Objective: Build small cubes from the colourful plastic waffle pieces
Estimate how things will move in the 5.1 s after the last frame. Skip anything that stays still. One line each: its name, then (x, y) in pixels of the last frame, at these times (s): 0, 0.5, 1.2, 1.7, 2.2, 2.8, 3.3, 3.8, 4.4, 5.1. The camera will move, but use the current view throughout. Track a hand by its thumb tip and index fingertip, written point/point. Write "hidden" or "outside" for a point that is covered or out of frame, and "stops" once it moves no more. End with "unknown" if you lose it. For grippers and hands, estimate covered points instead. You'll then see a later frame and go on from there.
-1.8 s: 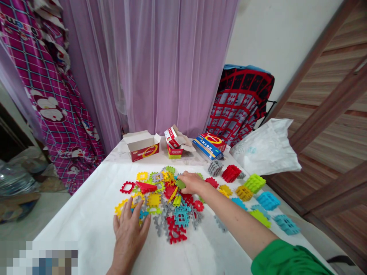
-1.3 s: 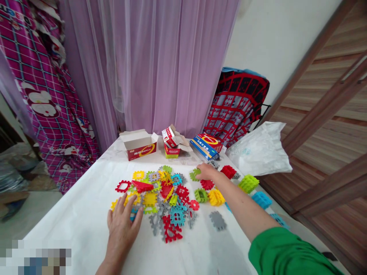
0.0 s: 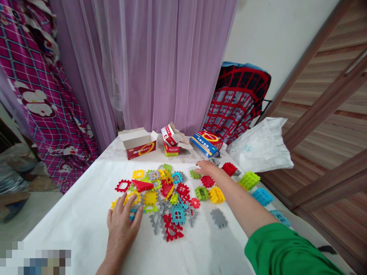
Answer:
green solid waffle piece: (166, 168) (166, 168) (169, 162) (180, 164) (181, 165) (195, 168) (195, 173) stops
right hand: (196, 171)/(195, 166) (196, 175)/(189, 170) (170, 165)/(167, 164) (181, 168)/(180, 162) (183, 171)/(181, 163) (198, 173)/(194, 166) (200, 178)/(195, 171) (199, 180)/(190, 170) (198, 180)/(188, 170) (196, 178)/(187, 168)

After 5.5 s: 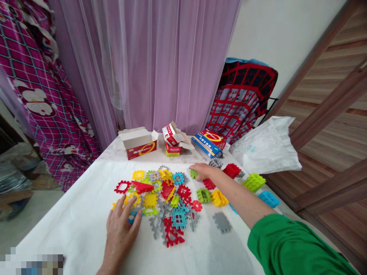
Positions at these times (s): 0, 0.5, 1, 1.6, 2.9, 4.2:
red triangular plastic piece: (142, 187) (142, 187) (142, 187) (142, 187) (142, 187) (125, 188)
left hand: (137, 210)/(135, 199) (137, 210)/(135, 199) (135, 208)/(134, 198) (133, 212)/(130, 202) (142, 215)/(136, 200) (124, 185)/(121, 185)
right hand: (198, 180)/(188, 170) (197, 179)/(189, 168) (184, 190)/(177, 187) (195, 214)/(187, 209) (193, 216)/(187, 207) (189, 205)/(181, 202)

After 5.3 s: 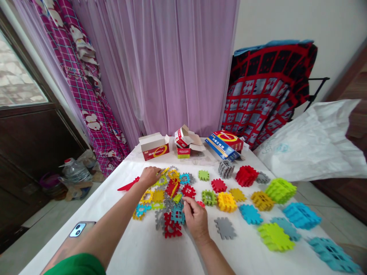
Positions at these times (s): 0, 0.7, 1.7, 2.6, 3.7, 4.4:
green open-frame waffle piece: hidden hidden (158, 192) (177, 201) (210, 174) (211, 193)
left hand: (161, 176)/(160, 171) (158, 174)/(158, 169) (161, 199)/(161, 187) (171, 209)/(178, 190) (149, 194)/(150, 188) (136, 189)/(137, 184)
right hand: (187, 203)/(181, 200) (186, 202)/(181, 200) (186, 204)/(180, 201) (185, 200)/(183, 194) (205, 185)/(205, 170) (212, 206)/(209, 187)

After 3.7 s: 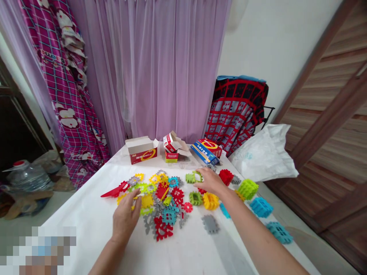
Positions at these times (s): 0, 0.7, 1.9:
green open-frame waffle piece: (198, 176) (198, 194) (196, 196)
left hand: (141, 197)/(141, 192) (125, 194)/(124, 189) (126, 194)/(126, 188)
right hand: (194, 186)/(193, 173) (199, 206)/(196, 189) (196, 207)/(195, 193)

